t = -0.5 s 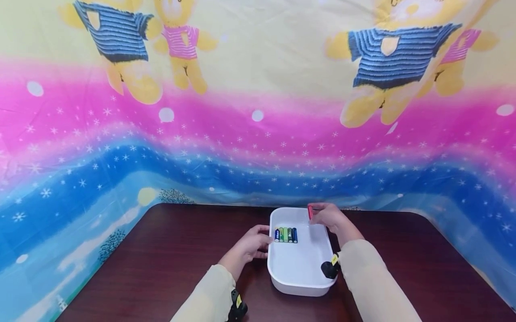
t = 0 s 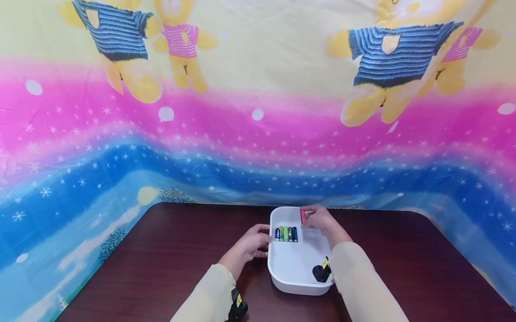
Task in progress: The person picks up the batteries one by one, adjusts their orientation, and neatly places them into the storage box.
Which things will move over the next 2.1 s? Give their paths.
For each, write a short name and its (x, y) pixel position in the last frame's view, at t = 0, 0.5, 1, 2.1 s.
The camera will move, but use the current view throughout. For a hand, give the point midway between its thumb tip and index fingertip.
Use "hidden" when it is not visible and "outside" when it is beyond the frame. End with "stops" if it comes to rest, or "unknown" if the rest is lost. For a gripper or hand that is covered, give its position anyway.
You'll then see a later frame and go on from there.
red battery: (303, 216) (298, 224) (300, 232) hidden
right hand: (304, 219) (301, 227) (304, 236) unknown

